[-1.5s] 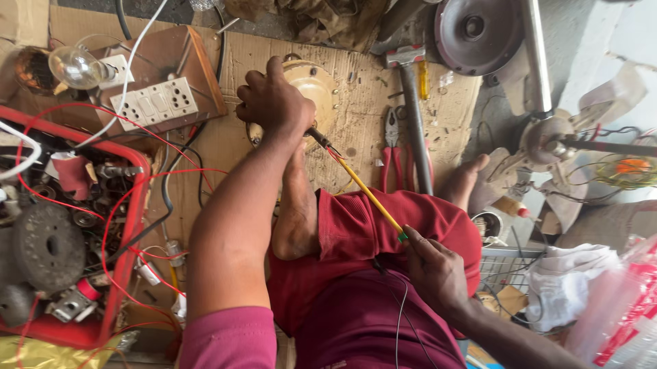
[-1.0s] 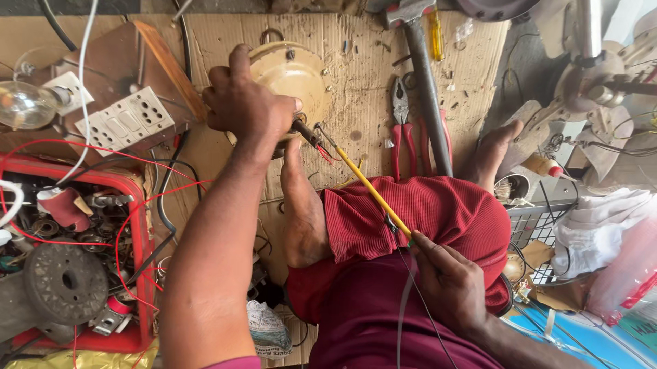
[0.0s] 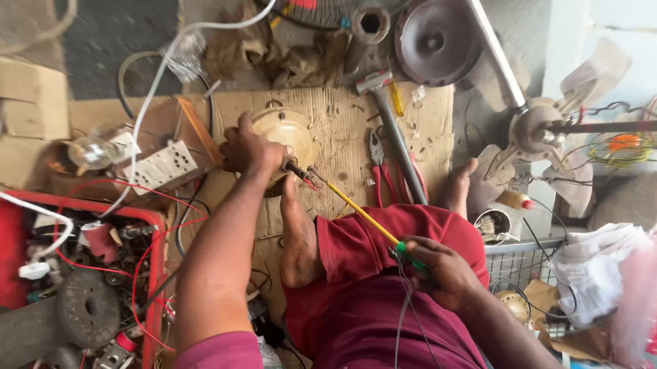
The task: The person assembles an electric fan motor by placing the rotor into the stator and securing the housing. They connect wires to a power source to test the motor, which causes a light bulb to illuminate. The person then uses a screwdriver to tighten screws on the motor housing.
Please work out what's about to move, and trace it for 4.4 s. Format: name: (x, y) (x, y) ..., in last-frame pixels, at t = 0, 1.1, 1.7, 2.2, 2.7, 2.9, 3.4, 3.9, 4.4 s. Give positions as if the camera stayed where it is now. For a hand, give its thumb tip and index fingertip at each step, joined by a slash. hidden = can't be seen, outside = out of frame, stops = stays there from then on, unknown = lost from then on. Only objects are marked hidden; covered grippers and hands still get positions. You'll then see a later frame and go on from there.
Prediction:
beige round fan motor: (279, 144) (284, 140) (285, 139) (285, 138) (281, 136) (283, 129) (290, 172) (304, 162) (298, 177)
long yellow screwdriver with green handle: (372, 221) (362, 195) (361, 198) (361, 201) (361, 201) (368, 199) (432, 216) (427, 229) (428, 199)
left hand: (288, 153)/(248, 116) (293, 154)/(254, 115) (292, 159)/(256, 119) (290, 161)/(254, 120) (288, 161)/(252, 121) (292, 152)/(250, 112) (276, 155)/(258, 156) (277, 144)/(268, 163) (273, 172)/(272, 180)
right hand: (413, 248)/(401, 241) (407, 256)/(406, 243) (406, 261)/(404, 249) (410, 258)/(406, 251) (413, 252)/(407, 252) (416, 241)/(412, 255) (456, 237)/(448, 231) (456, 251)/(445, 246) (458, 218)/(456, 203)

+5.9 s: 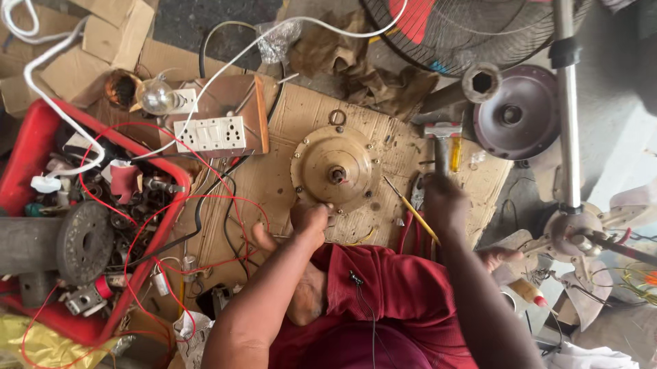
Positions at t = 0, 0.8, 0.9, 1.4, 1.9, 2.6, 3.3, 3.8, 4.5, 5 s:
beige round fan motor: (335, 171) (336, 174) (336, 170) (336, 172) (334, 165) (342, 163) (350, 170) (354, 181) (359, 193) (352, 195)
hammer with metal handle: (443, 179) (427, 194) (405, 185) (391, 176) (407, 189) (391, 193) (493, 229) (444, 209) stops
left hand: (331, 205)/(320, 192) (355, 199)/(321, 153) (354, 196)/(320, 150) (354, 190)/(306, 150) (352, 185)/(300, 160) (349, 195)/(325, 147) (362, 145)/(350, 142) (373, 211)/(360, 216) (379, 215)/(366, 220) (372, 207)/(356, 213)
right hand: (422, 184)/(423, 181) (408, 191)/(401, 177) (392, 193)/(384, 176) (381, 187)/(376, 174) (394, 186)/(394, 166) (372, 193)/(371, 184) (439, 201)/(440, 189) (392, 192)/(389, 190) (368, 159)/(366, 153) (400, 183)/(400, 179)

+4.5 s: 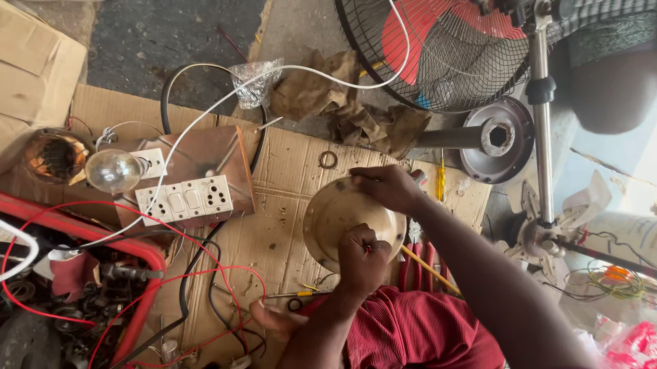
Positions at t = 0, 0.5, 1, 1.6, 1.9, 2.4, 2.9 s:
beige round fan motor: (352, 220) (342, 222) (338, 227) stops
small yellow tester screwdriver: (441, 178) (441, 178) (433, 174) (417, 224) (386, 246) (384, 234) (373, 220)
left hand: (379, 245)/(367, 253) (369, 236)/(354, 246) (377, 237)/(363, 243) (333, 246)/(333, 249) (340, 239)/(339, 245) (348, 242)/(344, 248) (351, 247)/(347, 253)
right hand: (355, 181)/(350, 172) (390, 202)/(386, 195) (430, 187)/(435, 180) (419, 234)/(416, 212) (393, 251)/(383, 235) (391, 236)/(378, 226) (382, 212)/(366, 212)

